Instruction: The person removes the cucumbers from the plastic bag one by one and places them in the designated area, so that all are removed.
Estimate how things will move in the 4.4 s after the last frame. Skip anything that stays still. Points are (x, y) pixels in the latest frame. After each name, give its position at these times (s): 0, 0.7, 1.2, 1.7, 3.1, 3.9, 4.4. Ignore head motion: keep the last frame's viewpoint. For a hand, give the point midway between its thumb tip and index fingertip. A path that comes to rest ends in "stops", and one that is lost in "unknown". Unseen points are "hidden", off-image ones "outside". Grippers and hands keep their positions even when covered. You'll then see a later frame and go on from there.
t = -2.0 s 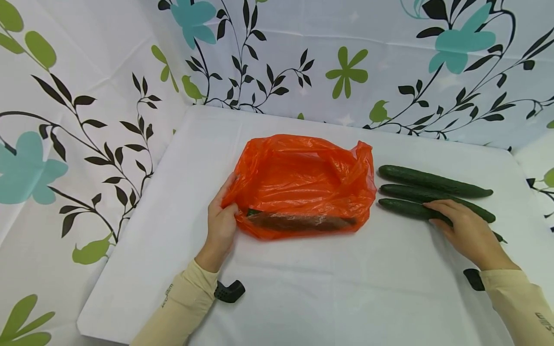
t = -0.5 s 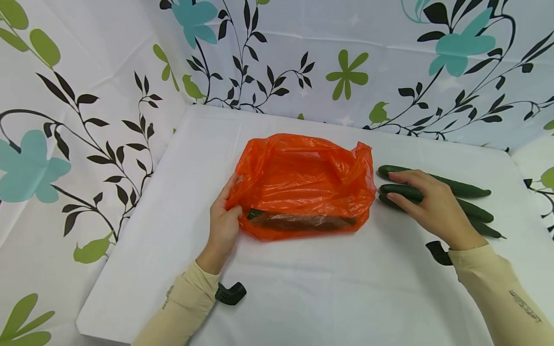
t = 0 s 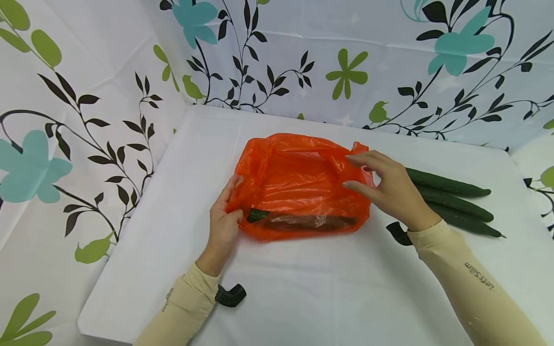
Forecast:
green cucumber: (301, 221) (301, 221) (301, 221) (301, 222) (299, 218) (301, 209) (316, 203)
right hand: (341, 174) (299, 181) (284, 191) (277, 209) (278, 219) (286, 210) (299, 205)

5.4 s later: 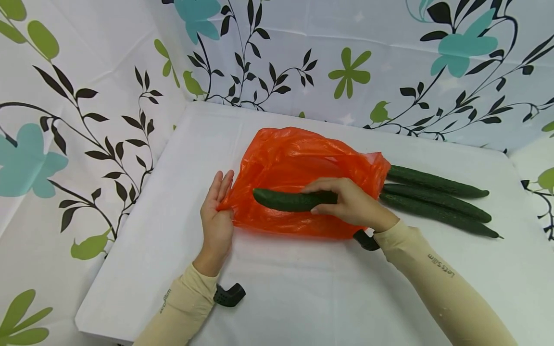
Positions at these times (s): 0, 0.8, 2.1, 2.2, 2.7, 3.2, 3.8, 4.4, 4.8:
green cucumber: (312, 201) (331, 148) (468, 142) (479, 145) (468, 168) (451, 205) (448, 222) (449, 228) (443, 227)
right hand: (301, 202) (323, 168) (446, 146) (455, 150) (456, 185) (436, 207) (430, 223) (428, 228) (426, 228)

